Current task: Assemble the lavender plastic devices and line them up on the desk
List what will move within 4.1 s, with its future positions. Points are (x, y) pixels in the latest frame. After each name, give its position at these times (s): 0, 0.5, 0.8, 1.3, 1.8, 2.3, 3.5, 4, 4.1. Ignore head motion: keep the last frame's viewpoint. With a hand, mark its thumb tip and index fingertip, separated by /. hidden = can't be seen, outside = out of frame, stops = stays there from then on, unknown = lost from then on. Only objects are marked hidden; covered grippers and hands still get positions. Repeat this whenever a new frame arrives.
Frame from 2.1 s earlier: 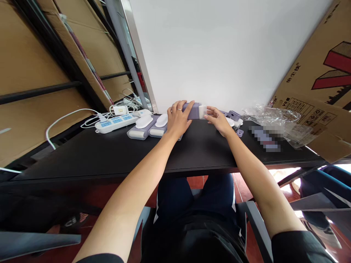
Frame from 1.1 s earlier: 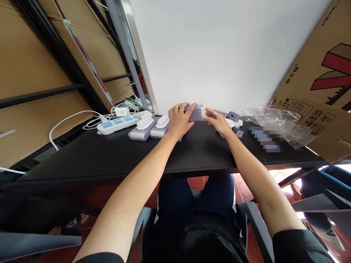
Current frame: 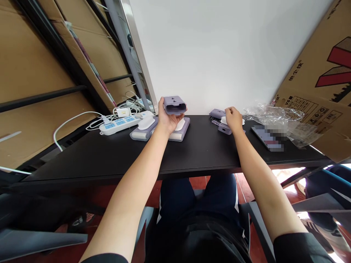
lavender plastic device body: (174, 105) (177, 106) (177, 106) (181, 107) (193, 115) (191, 117) stops
translucent white end cover: (169, 90) (172, 92) (173, 92) (178, 92) (190, 99) (188, 102) (193, 103) stops
white oval brush piece: (224, 120) (225, 119) (224, 122) (226, 122) (209, 110) (200, 117) stops
left hand: (161, 95)/(178, 99) (166, 93)/(180, 97) (167, 94)/(180, 97) (170, 93)/(184, 97) (188, 104)/(193, 105) (190, 107)/(192, 107) (193, 108)/(193, 108) (194, 108)/(195, 109) (194, 108)/(196, 109)
right hand: (228, 110)/(224, 112) (229, 121)/(228, 118) (225, 124)/(228, 124) (226, 128)/(228, 121) (208, 109)/(207, 106) (199, 116)/(197, 114) (190, 130)/(198, 106) (194, 130)/(200, 105) (194, 131)/(201, 104)

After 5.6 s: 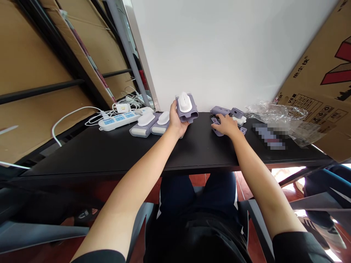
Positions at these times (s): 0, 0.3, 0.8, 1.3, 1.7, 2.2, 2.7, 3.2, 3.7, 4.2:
lavender plastic device body: (187, 108) (187, 107) (203, 122) (205, 126) stops
white oval brush piece: (185, 102) (185, 100) (204, 114) (205, 120) stops
lavender hollow end cap: (218, 131) (222, 130) (223, 128) (223, 128) (223, 128) (224, 131) (230, 138) stops
left hand: (175, 99)/(190, 100) (176, 97)/(188, 101) (202, 113)/(200, 114) (202, 123)/(201, 115) (199, 118)/(202, 114) (200, 119)/(203, 117) stops
right hand: (212, 124)/(217, 116) (218, 126)/(219, 119) (218, 118)/(222, 124) (228, 114)/(226, 111) (223, 114)/(221, 114) (219, 122)/(219, 124) (221, 127)/(222, 125) (227, 110)/(222, 107) (219, 125)/(222, 124) (223, 129)/(220, 128)

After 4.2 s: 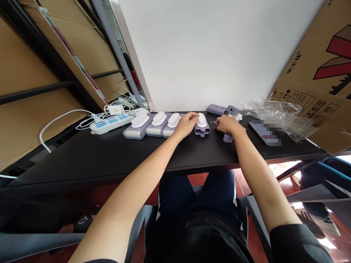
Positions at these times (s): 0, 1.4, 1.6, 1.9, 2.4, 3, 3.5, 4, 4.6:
metal coil spring: hidden hidden (237, 100) (220, 105) (215, 114) (214, 110) (214, 112) (216, 115) (216, 117)
small flat lavender plate: (216, 123) (204, 110) (199, 109) stops
right hand: (220, 128)/(217, 127) (211, 104)/(209, 106) (233, 94)/(220, 103) (214, 100)/(209, 107) (200, 115)/(201, 109) (202, 111)/(205, 110) (201, 111)/(206, 110) (203, 111)/(209, 111) (201, 112)/(208, 112)

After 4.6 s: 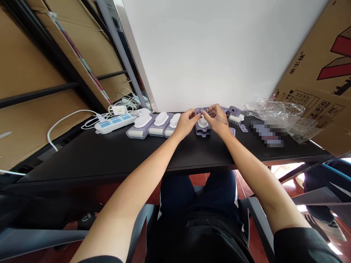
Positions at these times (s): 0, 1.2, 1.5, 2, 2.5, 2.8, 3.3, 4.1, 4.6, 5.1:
lavender hollow end cap: (232, 132) (232, 132) (232, 132) (232, 132) (232, 132) (232, 132) (232, 132) (233, 107) (230, 108) (230, 108)
metal coil spring: (218, 118) (216, 125) (216, 123) (215, 126) (215, 111) (221, 106) (205, 104) (208, 109) stops
small flat lavender plate: (201, 110) (198, 111) (199, 111) (197, 111) (199, 110) (199, 110) (190, 108) (194, 108) stops
left hand: (201, 115)/(202, 114) (200, 113)/(200, 111) (201, 114)/(203, 112) (197, 112)/(198, 111) (200, 110)/(199, 106) (205, 115)/(201, 107) (194, 109)/(188, 106) (199, 110)/(195, 108) stops
right hand: (203, 112)/(209, 113) (200, 116)/(204, 117) (201, 115)/(206, 115) (198, 118)/(202, 115) (200, 114)/(204, 111) (202, 109)/(206, 115) (223, 118)/(229, 118) (235, 99)/(233, 99) (231, 100)/(229, 100) (231, 100)/(229, 100)

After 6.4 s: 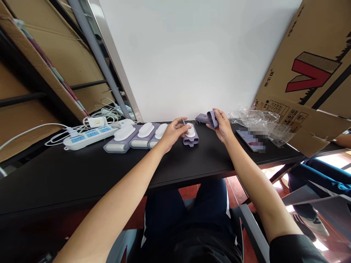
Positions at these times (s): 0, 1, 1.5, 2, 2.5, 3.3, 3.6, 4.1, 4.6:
lavender plastic device body: (190, 136) (190, 136) (190, 136) (190, 136) (191, 136) (197, 142) (195, 139) (196, 140) (186, 124)
white oval brush piece: (190, 131) (190, 131) (190, 131) (190, 131) (191, 131) (198, 138) (196, 135) (198, 137) (186, 120)
lavender hollow end cap: (212, 119) (207, 121) (205, 122) (203, 122) (219, 116) (222, 116) stops
metal coil spring: (197, 123) (198, 126) (196, 127) (194, 125) (206, 121) (207, 120) (208, 119) (209, 120) (211, 116)
small flat lavender plate: (184, 122) (188, 126) (186, 125) (185, 123) (193, 119) (196, 118) (197, 117) (198, 118) (201, 111)
left hand: (191, 125)/(187, 119) (194, 132)/(192, 123) (193, 129)/(190, 121) (190, 127)/(188, 118) (188, 125)/(192, 123) (195, 141)/(197, 134) (196, 138)/(193, 132) (198, 149)/(199, 131) (189, 132)/(183, 115)
right hand: (215, 110)/(214, 110) (207, 115)/(208, 108) (203, 118)/(206, 112) (201, 119)/(203, 112) (220, 108)/(217, 114) (224, 108)/(220, 115) (225, 108)/(221, 115) (225, 109)/(223, 114) (228, 109)/(223, 114)

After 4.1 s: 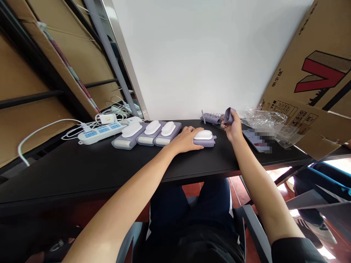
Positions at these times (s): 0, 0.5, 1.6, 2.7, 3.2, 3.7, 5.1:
lavender plastic device body: (202, 139) (193, 122) (191, 119) (192, 121) (195, 123) stops
white oval brush piece: (203, 135) (193, 118) (192, 116) (193, 119) (197, 122) stops
lavender hollow end cap: (229, 116) (230, 116) (230, 116) (227, 116) (217, 120) (214, 120) (214, 119)
small flat lavender plate: (203, 117) (207, 110) (206, 115) hidden hidden hidden hidden
left hand: (202, 148)/(204, 130) (194, 131)/(189, 114) (192, 129)/(186, 111) (193, 130)/(189, 112) (195, 132)/(193, 115) stops
right hand: (231, 108)/(229, 113) (234, 109)/(229, 113) (232, 110)/(229, 114) (228, 109)/(227, 113) (218, 112)/(217, 114) (213, 112)/(212, 115) (207, 119)/(211, 113)

